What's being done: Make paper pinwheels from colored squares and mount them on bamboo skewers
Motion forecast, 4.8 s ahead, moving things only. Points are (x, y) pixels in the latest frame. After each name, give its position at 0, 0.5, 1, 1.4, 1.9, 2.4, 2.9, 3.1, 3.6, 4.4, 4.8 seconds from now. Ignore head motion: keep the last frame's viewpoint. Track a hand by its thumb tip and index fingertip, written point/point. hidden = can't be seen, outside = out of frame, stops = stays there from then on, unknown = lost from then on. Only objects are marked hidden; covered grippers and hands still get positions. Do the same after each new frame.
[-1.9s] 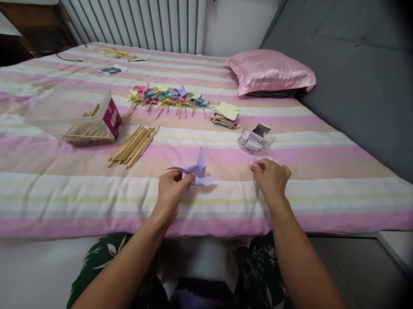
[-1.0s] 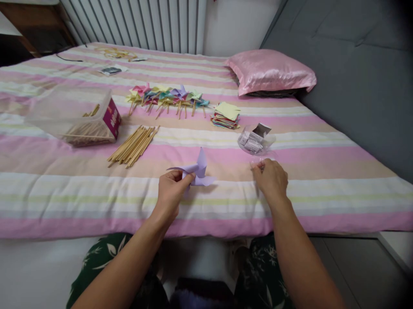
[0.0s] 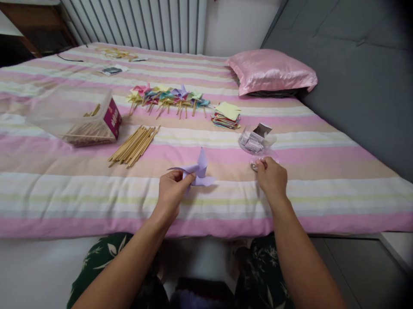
lavender paper pinwheel: (197, 173) (197, 172) (198, 173) (198, 173) (196, 172) (196, 172) (196, 173) (198, 173) (203, 175) (210, 177) (210, 177)
left hand: (196, 175)/(193, 180) (196, 175)/(193, 180) (197, 175)/(195, 179) (196, 175)/(193, 180) (195, 174)/(192, 179) (194, 174)/(191, 180) (196, 174)/(192, 179) (196, 174)/(194, 179) (204, 177)/(199, 182) (213, 182)/(211, 185) (213, 182)/(213, 181)
right hand: (259, 162)/(257, 164) (262, 161)/(256, 161) (262, 161)/(259, 158) (262, 156)/(261, 152) (219, 183)/(216, 175) (223, 184)/(218, 184) (221, 182)/(216, 182) (221, 180)/(216, 182) (216, 181)/(217, 181) (211, 185)/(210, 183) (212, 185)/(211, 184)

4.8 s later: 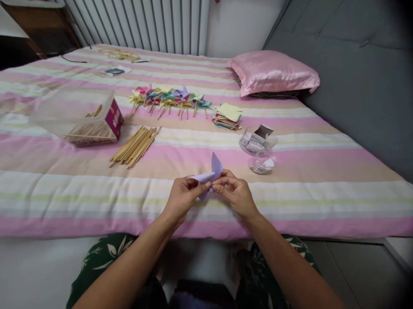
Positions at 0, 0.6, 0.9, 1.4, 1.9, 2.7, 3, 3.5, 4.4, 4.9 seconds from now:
right hand: (213, 186)/(212, 185) (213, 186)/(215, 186) (213, 185)/(222, 182) (211, 185)/(211, 180) (211, 184)/(210, 181) (211, 185)/(209, 183) (211, 185)/(209, 184) (211, 185)/(209, 183) (214, 185)/(212, 184) (220, 183)/(217, 180)

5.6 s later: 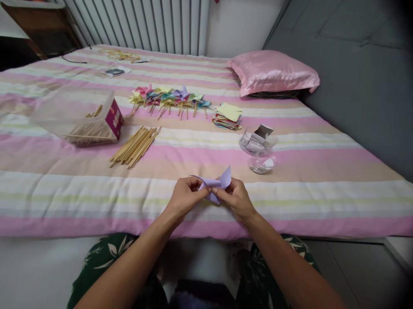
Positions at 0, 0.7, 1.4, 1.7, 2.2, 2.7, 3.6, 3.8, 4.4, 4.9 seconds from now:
lavender paper pinwheel: (214, 185) (213, 185) (214, 184) (218, 176) (218, 176) (217, 181) (217, 181) (217, 181) (222, 175) (222, 174)
left hand: (213, 190)/(211, 190) (213, 189)/(211, 191) (216, 189)/(213, 187) (195, 176)/(192, 188) (212, 194)/(198, 213) (207, 193)/(200, 211) (214, 200)/(205, 212) (217, 202)/(206, 214) (191, 174)/(187, 193) (145, 154)/(142, 152)
right hand: (212, 189)/(214, 187) (212, 190)/(212, 186) (214, 186)/(214, 185) (221, 176)/(221, 175) (219, 176)/(220, 175) (215, 181)/(214, 179) (215, 182)/(216, 179) (215, 181)/(215, 179) (223, 174)/(224, 174) (224, 174)/(225, 173)

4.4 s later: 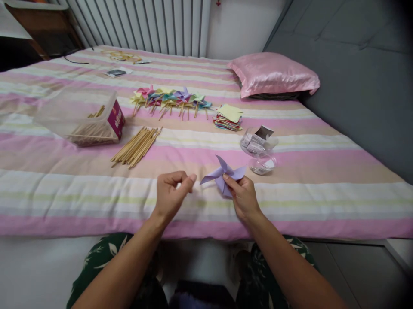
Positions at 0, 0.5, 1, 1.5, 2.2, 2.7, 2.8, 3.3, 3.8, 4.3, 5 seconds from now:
lavender paper pinwheel: (223, 175) (223, 174) (224, 174) (224, 174) (244, 163) (242, 165) (241, 164) (228, 182) (219, 188) stops
left hand: (193, 174)/(189, 192) (146, 154)/(144, 152) (142, 155)/(139, 154) (138, 154)/(133, 155) (187, 184)/(188, 185) (203, 179)/(203, 180) (202, 179)/(203, 180) (194, 174)/(194, 174) (192, 177)/(193, 178) stops
right hand: (224, 175)/(225, 175) (225, 174)/(226, 174) (225, 174)/(226, 174) (225, 174)/(226, 173) (243, 166)/(247, 167) (242, 167)/(246, 167) (241, 167)/(244, 167) (225, 183)/(224, 181) (227, 186)/(219, 184) stops

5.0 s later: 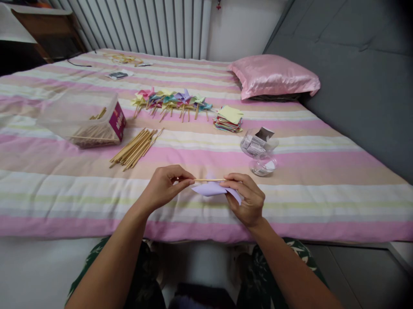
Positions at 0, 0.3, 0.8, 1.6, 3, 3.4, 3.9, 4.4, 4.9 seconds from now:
lavender paper pinwheel: (219, 189) (219, 189) (219, 189) (219, 189) (226, 182) (230, 176) (222, 157) (225, 156) (227, 157)
bamboo skewer: (206, 180) (207, 180) (207, 180) (207, 180) (204, 183) (208, 182) (210, 171) (216, 171) (216, 173)
left hand: (194, 181)/(194, 182) (194, 181)/(194, 182) (194, 181)/(194, 182) (194, 181)/(194, 183) (199, 185)/(200, 186) (204, 185)/(204, 185) (207, 181)/(207, 178) (214, 182)/(212, 182) (214, 183)/(212, 182)
right hand: (228, 187)/(220, 185) (228, 187)/(220, 185) (228, 187)/(222, 184) (228, 186)/(222, 184) (229, 182)/(230, 176) (229, 179)/(237, 165) (246, 171)/(253, 158) (230, 174)/(228, 180) (233, 173)/(231, 172)

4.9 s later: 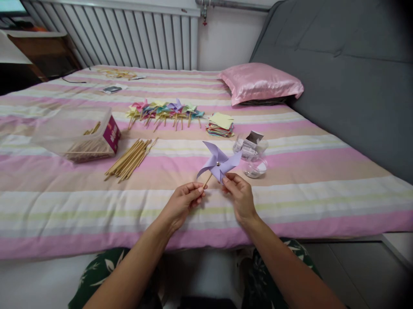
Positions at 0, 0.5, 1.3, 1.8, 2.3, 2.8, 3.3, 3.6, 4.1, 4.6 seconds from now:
lavender paper pinwheel: (218, 163) (222, 168) (224, 169) (221, 167) (223, 168) (219, 165) (219, 169) (218, 170) (219, 174) (220, 174)
bamboo skewer: (208, 179) (211, 182) (211, 185) (209, 185) (212, 184) (208, 182) (203, 180) stops
metal thumbtack: (218, 163) (222, 168) (224, 169) (221, 167) (223, 168) (219, 165) (219, 169) (217, 172) (219, 175) (220, 175)
left hand: (207, 189)/(206, 189) (208, 191)/(209, 191) (209, 192)/(209, 192) (209, 192)/(208, 191) (211, 193)/(211, 193) (208, 190)/(208, 190) (201, 187)/(201, 186) (196, 184)/(197, 183) stops
right hand: (224, 178)/(223, 177) (231, 174)/(230, 175) (237, 172)/(238, 169) (221, 181)/(225, 175) (224, 180)/(221, 175) (227, 179)/(228, 178) (233, 178)/(235, 166) (228, 180)/(229, 174) (222, 181)/(223, 177) (223, 181)/(223, 180)

